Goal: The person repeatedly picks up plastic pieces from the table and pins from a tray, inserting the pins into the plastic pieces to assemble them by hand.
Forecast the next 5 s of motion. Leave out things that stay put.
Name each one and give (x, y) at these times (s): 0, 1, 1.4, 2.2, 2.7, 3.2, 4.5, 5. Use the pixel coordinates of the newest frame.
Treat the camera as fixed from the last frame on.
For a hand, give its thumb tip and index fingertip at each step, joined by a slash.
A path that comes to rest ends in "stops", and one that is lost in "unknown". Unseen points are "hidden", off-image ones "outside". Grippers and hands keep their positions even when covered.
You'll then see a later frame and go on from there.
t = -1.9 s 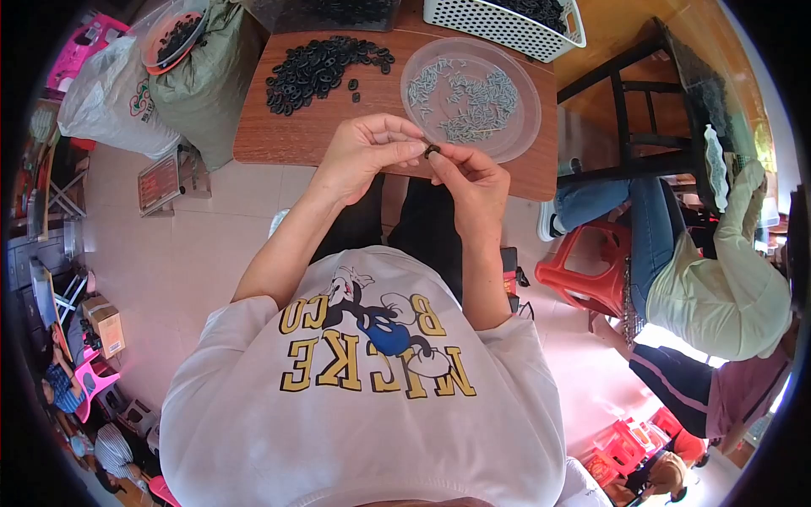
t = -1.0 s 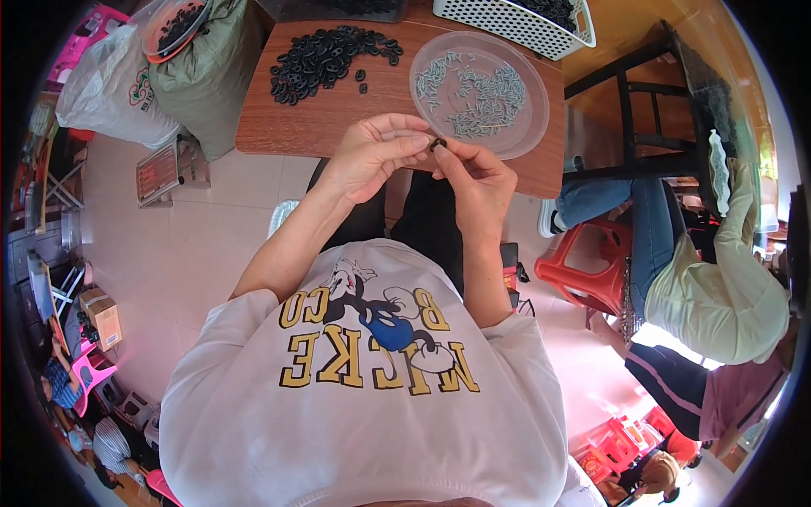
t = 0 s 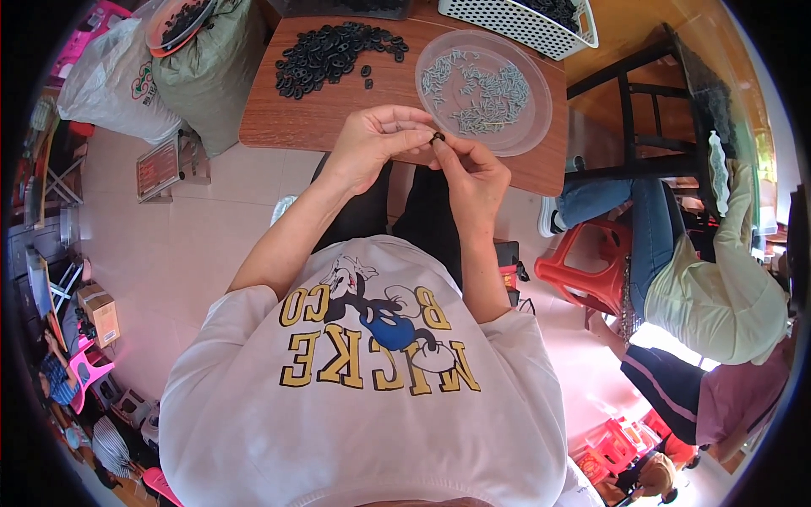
small black plastic piece: (438, 137) (426, 142) (429, 142) (427, 149) (436, 153) (434, 155) hidden hidden
small metal pin: (433, 134) hidden hidden (422, 150) (402, 144) (385, 181) hidden hidden
left hand: (424, 133)/(431, 122) (413, 130)/(416, 116) (414, 133)/(418, 118) (410, 145)/(418, 124) (388, 142)/(400, 130) (372, 177)/(381, 166) (365, 198)/(372, 185) (358, 195)/(367, 179)
right hand: (440, 146)/(439, 136) (429, 152)/(431, 141) (428, 151)/(432, 141) (434, 156)/(432, 146) (443, 159)/(440, 143) (436, 164)/(434, 147) (314, 157)/(308, 168) (179, 86)/(179, 89)

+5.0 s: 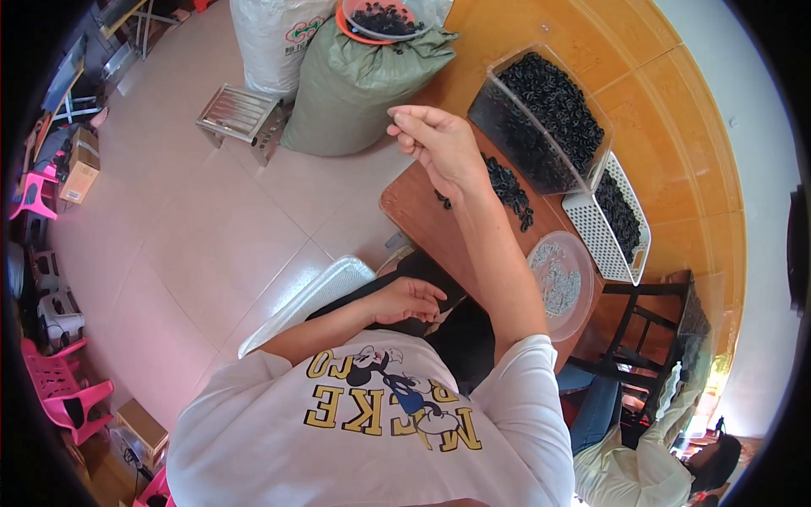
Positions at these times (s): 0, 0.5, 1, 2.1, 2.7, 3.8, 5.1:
small black plastic piece: hidden (463, 251) (461, 257) hidden hidden (522, 297) (513, 294)
left hand: (432, 308)/(443, 299) (431, 308)/(441, 299) (430, 302)/(439, 293) (427, 304)/(436, 297) (427, 301)/(437, 294) (510, 284)/(512, 266) (508, 289)/(512, 276)
right hand: (398, 118)/(390, 116) (462, 258)/(466, 237) (461, 268)/(467, 256) (506, 229)/(503, 225) (479, 211)/(486, 204) (524, 305)/(525, 290) (512, 301)/(516, 292)

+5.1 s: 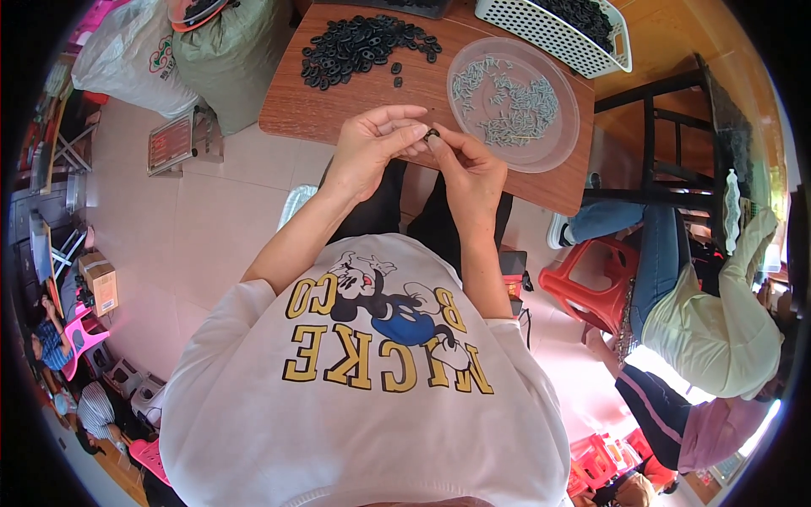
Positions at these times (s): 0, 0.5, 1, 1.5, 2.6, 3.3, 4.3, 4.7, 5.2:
small black plastic piece: (432, 133) (434, 149) (476, 159) (462, 160) (431, 137) (432, 143) (422, 153) stops
black oval plastic piece: (397, 68) (397, 68) (397, 68) hidden (430, 117) (434, 136) (420, 146) stops
small metal pin: (427, 131) (430, 149) (472, 155) (459, 156) (427, 134) hidden hidden hidden hidden
left hand: (417, 130)/(422, 114) (422, 146)/(423, 122) (403, 106)/(402, 92) (397, 70)/(395, 61) (412, 119)/(421, 112) (419, 139)/(426, 127) unknown
right hand: (435, 142)/(437, 129) (436, 156)/(438, 146) (475, 166)/(477, 154) (464, 168)/(466, 155) (438, 142)/(439, 134) (438, 148)/(441, 126) (424, 164)/(427, 136) stops

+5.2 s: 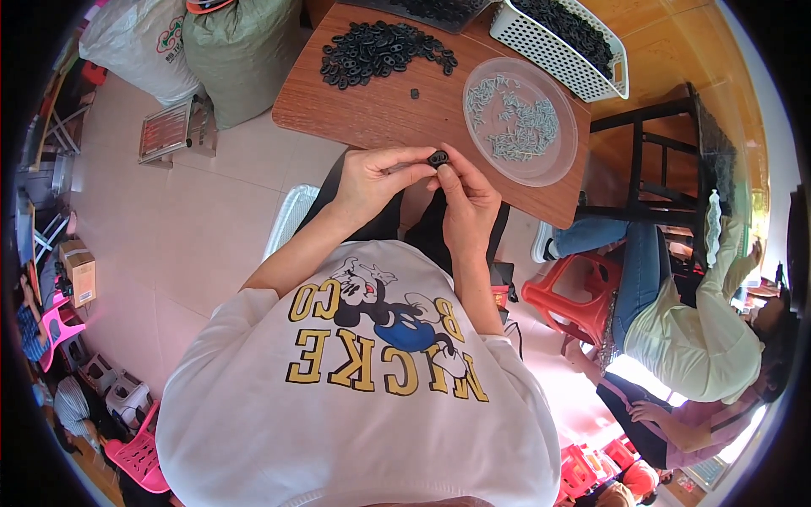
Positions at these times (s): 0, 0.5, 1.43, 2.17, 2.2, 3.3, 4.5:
small black plastic piece: (438, 162) (442, 164) (458, 165) (472, 177) (473, 177) hidden hidden
black oval plastic piece: (437, 158) (441, 162) (457, 163) (471, 175) (472, 174) hidden hidden
small black plastic piece: (414, 94) (414, 94) (414, 94) (414, 94) (414, 94) (413, 93) (454, 215)
left hand: (421, 173)/(429, 152) (430, 172)/(434, 150) (443, 175)/(451, 151) (457, 183)/(465, 162) (458, 183)/(467, 163) (358, 363)/(367, 356) (500, 92)/(505, 87)
right hand: (441, 171)/(445, 145) (446, 173)/(450, 150) (459, 173)/(465, 152) (472, 185)/(480, 164) (473, 185)/(481, 164) (417, 96)/(426, 95) (459, 217)/(454, 208)

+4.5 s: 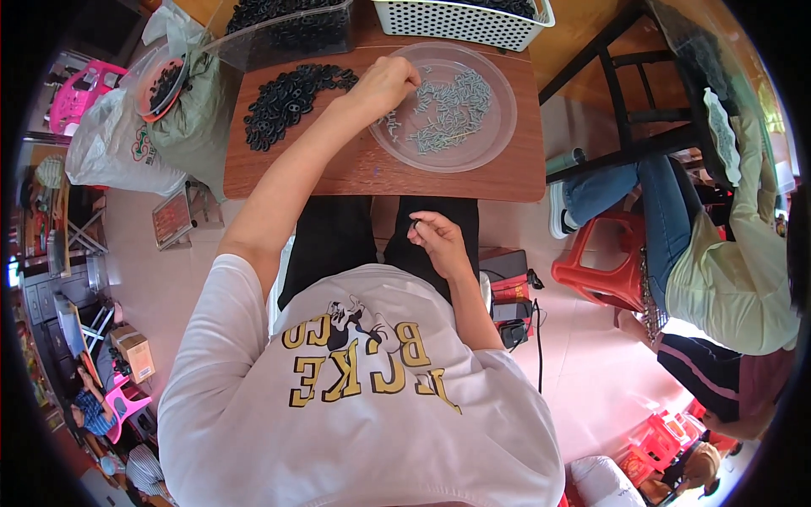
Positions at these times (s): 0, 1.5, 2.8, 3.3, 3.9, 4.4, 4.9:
small black plastic piece: (416, 224) (437, 214) (440, 225) (374, 204) (314, 182) (314, 177) (322, 179)
small metal pin: hidden hidden hidden (371, 161) (344, 169) (345, 168) (350, 174)
left hand: (410, 85)/(415, 77) (429, 110)/(433, 108) (433, 99)/(430, 96) (359, 165)/(374, 156) (329, 173)/(334, 160) (332, 171)/(334, 158) (342, 177)/(343, 163)
right hand: (420, 225)/(413, 217) (437, 217)/(432, 201) (445, 220)/(446, 200) (406, 196)/(399, 184) (360, 174)/(357, 165) (357, 173)/(356, 166) (359, 179)/(360, 175)

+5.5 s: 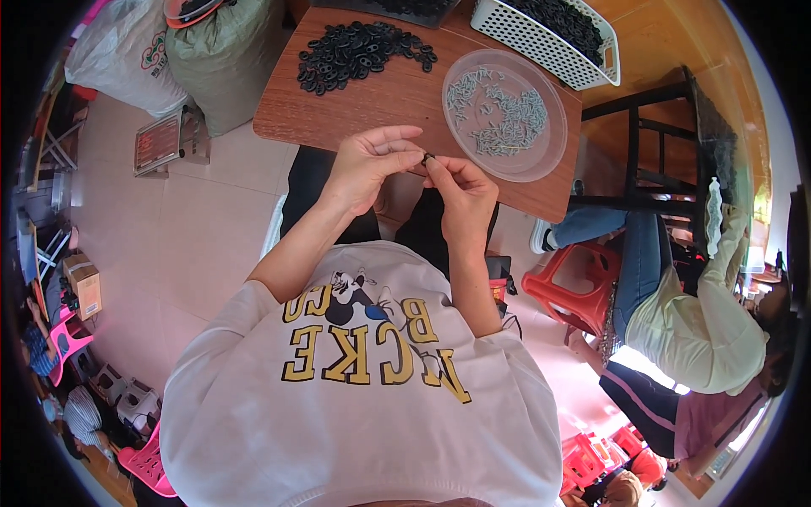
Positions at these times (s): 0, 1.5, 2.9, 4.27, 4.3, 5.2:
small black plastic piece: (427, 157) (435, 139) (433, 152) (429, 164) (431, 165) hidden
black oval plastic piece: hidden (403, 103) (431, 143) (426, 161) (428, 163) hidden
small metal pin: (423, 157) (429, 132) hidden hidden hidden hidden
left hand: (415, 154)/(419, 133) (394, 98)/(402, 92) (421, 155)/(427, 136) (417, 172)/(423, 151) (418, 172)/(425, 152) (406, 188)/(417, 177)
right hand: (433, 163)/(431, 160) (439, 144)/(437, 132) (436, 154)/(440, 130) (430, 172)/(434, 149) (431, 172)/(435, 149) (488, 52)/(490, 43)

